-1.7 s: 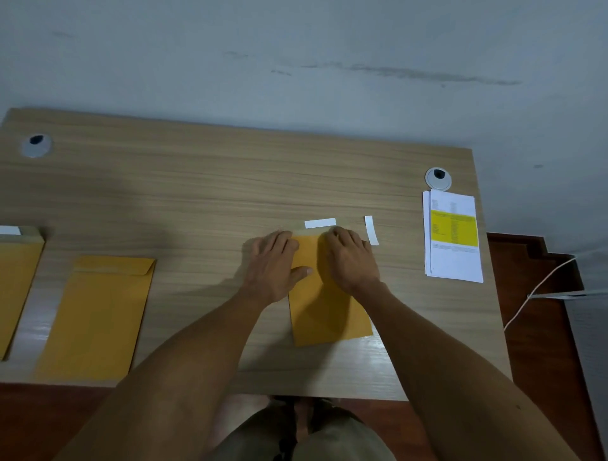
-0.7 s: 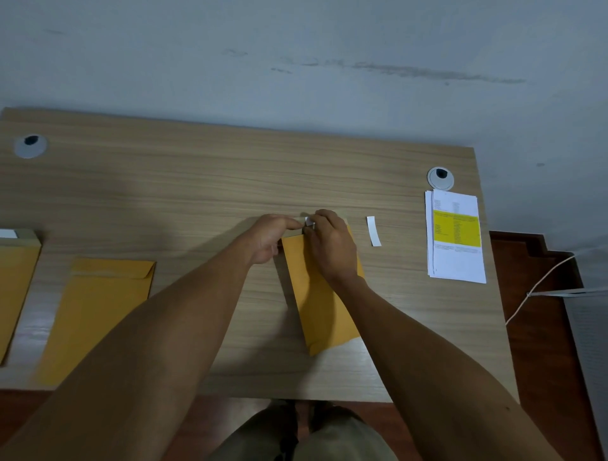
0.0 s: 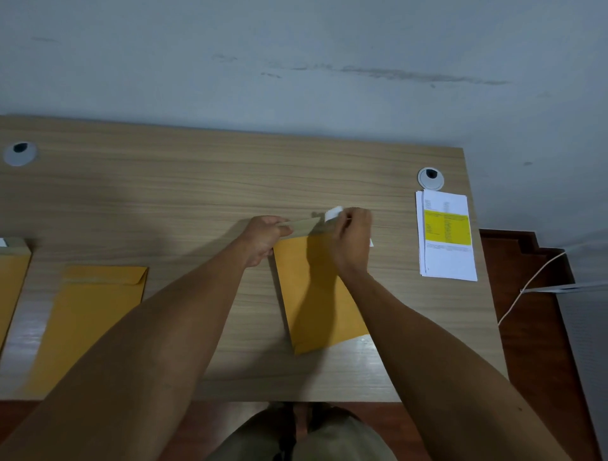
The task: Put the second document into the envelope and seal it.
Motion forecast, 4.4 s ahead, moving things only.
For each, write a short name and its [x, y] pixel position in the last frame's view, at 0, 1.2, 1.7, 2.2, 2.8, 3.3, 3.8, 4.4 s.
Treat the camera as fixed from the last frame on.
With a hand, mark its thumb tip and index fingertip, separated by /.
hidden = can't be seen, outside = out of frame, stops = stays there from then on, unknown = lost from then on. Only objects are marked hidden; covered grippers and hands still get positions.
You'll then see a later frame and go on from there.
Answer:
yellow paper envelope: [317, 287] [315, 286] [315, 286] [315, 286] [314, 286] [313, 291] [234, 286] [100, 326]
white adhesive backing strip: [333, 213] [383, 234] stops
left hand: [295, 230]/[294, 224] [289, 247]/[298, 228] [287, 249]/[299, 234] [293, 259]/[293, 237] [288, 262]/[269, 242] [279, 291]/[277, 286] [193, 282]/[191, 273] [61, 318]/[63, 304]
right hand: [345, 214]/[341, 219] [321, 237]/[309, 228] [318, 248]/[304, 232] [337, 252]/[334, 242] [351, 260]/[348, 237] [349, 276]/[351, 282] [272, 267]/[275, 272] [149, 319]/[146, 318]

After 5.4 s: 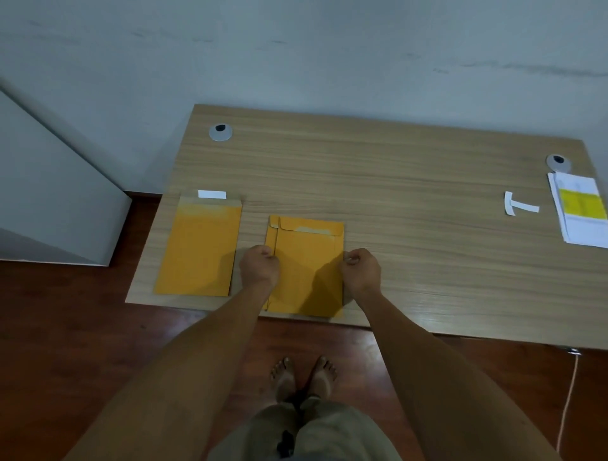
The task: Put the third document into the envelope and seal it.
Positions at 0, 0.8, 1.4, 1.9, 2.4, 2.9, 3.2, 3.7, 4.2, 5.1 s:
yellow paper envelope: [200, 247] [200, 247] [212, 243] [267, 215] [393, 213] [451, 233] [442, 245] [447, 244] [453, 219] [435, 240]
white adhesive backing strip: [212, 194] [212, 194] [217, 184] [277, 151] [401, 149] [457, 174] [458, 192] [473, 194] [514, 207] [489, 246]
left hand: [271, 258]/[269, 250] [184, 232]/[172, 221] [174, 231]/[176, 230] [234, 195]/[226, 199] [373, 194]/[372, 198] [433, 223]/[435, 215] [428, 232]/[429, 224] [429, 225]/[437, 220] [424, 219]/[408, 212] [403, 220]/[394, 217]
right hand: [348, 262]/[346, 258] [238, 240]/[246, 233] [221, 232]/[224, 238] [289, 205]/[294, 215] [429, 204]/[426, 212] [491, 228]/[499, 232] [486, 237]/[487, 237] [487, 198]/[500, 204] [512, 210]/[509, 212] [500, 235]/[499, 233]

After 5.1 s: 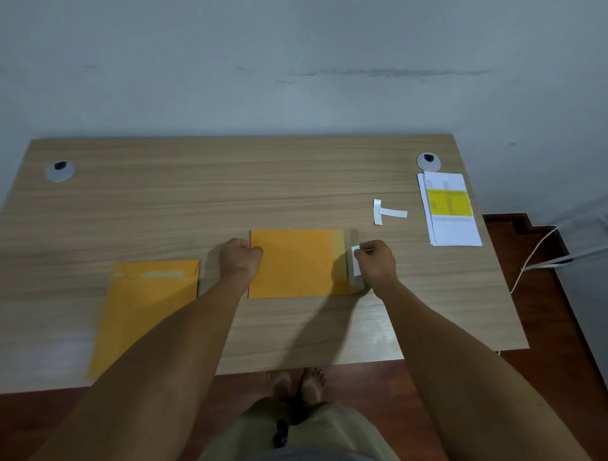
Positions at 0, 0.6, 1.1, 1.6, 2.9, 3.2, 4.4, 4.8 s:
white document with yellow band: [449, 208] [449, 208] [449, 208] [446, 209] [445, 208] [446, 205] [326, 165] [323, 166]
left hand: [259, 247]/[253, 244] [372, 212]/[368, 208] [441, 209]/[432, 206] [434, 222]/[425, 212] [434, 220]/[426, 212] [435, 221]/[426, 213] [311, 169]/[313, 165] [307, 170]/[307, 170]
right hand: [360, 250]/[363, 247] [439, 234]/[440, 228] [485, 210]/[483, 209] [475, 204]/[479, 205] [464, 198]/[476, 202] [475, 201]/[472, 200] [352, 169]/[347, 172] [347, 169]/[345, 175]

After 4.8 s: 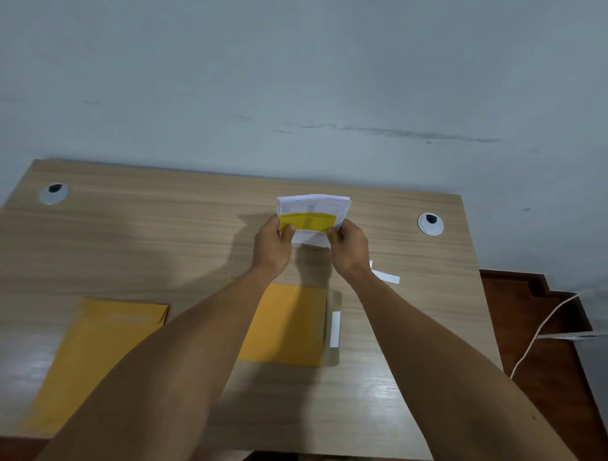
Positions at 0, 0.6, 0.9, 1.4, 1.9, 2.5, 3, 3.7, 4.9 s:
yellow paper envelope: [282, 324] [282, 324] [282, 324] [282, 324] [282, 324] [273, 324] [278, 312] [282, 310] [297, 307]
white document with yellow band: [311, 221] [312, 220] [316, 219] [314, 267] [311, 293] [379, 289] [388, 329] [378, 310] [364, 291]
white adhesive backing strip: [335, 329] [335, 329] [335, 329] [335, 329] [335, 329] [335, 329] [332, 342] hidden hidden
left hand: [291, 227]/[292, 226] [292, 224]/[293, 223] [295, 219]/[299, 223] [301, 256]/[310, 250] [298, 277]/[301, 270] [320, 323]/[283, 301] [332, 335]/[292, 291] [331, 324]/[310, 303] [345, 294]/[337, 303]
right hand: [333, 230]/[329, 236] [335, 230]/[330, 237] [337, 230]/[343, 239] [350, 227]/[366, 201] [347, 278]/[352, 282] [426, 293]/[420, 295] [427, 320]/[427, 322] [422, 302]/[421, 306] [397, 289]/[396, 294]

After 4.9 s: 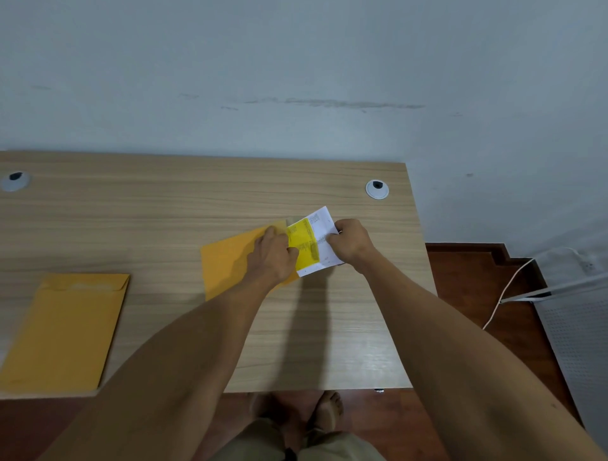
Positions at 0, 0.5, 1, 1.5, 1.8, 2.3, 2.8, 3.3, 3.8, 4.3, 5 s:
yellow paper envelope: [247, 261] [252, 253] [247, 250] [250, 246] [248, 255] [253, 278] [268, 282] [272, 289] stops
white document with yellow band: [308, 243] [305, 246] [293, 244] [284, 232] hidden hidden hidden hidden hidden hidden hidden
white adhesive backing strip: hidden hidden hidden [301, 227] [297, 237] [296, 266] [275, 228] [257, 229] [259, 227] stops
left hand: [291, 247]/[283, 255] [289, 245]/[283, 251] [281, 243]/[274, 250] [280, 239]/[275, 248] [262, 243]/[256, 250] [241, 265]/[243, 250] [246, 266]/[228, 258] [230, 240]/[223, 227] [237, 231]/[238, 228] [239, 231]/[244, 223] [246, 224]/[250, 215]
right hand: [337, 239]/[336, 243] [326, 244]/[325, 239] [306, 244]/[306, 243] [295, 245]/[288, 245] [288, 254]/[281, 255] [298, 265]/[298, 256] [273, 278]/[281, 262] [271, 280]/[273, 253] [264, 238]/[270, 226] [265, 230]/[274, 228] [251, 224]/[257, 222]

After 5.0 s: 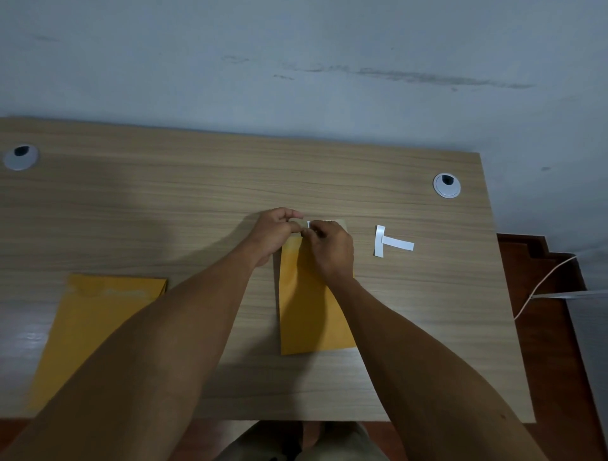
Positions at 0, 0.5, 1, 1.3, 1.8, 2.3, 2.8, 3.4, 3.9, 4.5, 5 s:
yellow paper envelope: [316, 292] [317, 292] [318, 290] [319, 291] [321, 294] [315, 298] [315, 298] [317, 298] [316, 302] [285, 327] [161, 350]
white adhesive backing strip: [310, 224] [323, 223] [402, 246] [402, 253] stops
left hand: [300, 228]/[303, 216] [293, 230]/[298, 220] [291, 231]/[294, 221] [291, 234]/[296, 222] [298, 257]/[298, 219] [297, 257]/[302, 245] [295, 257]/[301, 250] [302, 269]/[299, 252] [279, 295]/[278, 297] [243, 334]/[240, 313] [115, 352]/[115, 331]
right hand: [306, 228]/[310, 224] [332, 222]/[327, 226] [412, 250]/[407, 254] [416, 260]/[416, 262] [343, 247]/[343, 211] [329, 249]/[318, 241] [327, 262]/[317, 246] [342, 271]/[338, 253] [355, 295]/[361, 291] [326, 323]/[324, 320] [214, 344]/[207, 342]

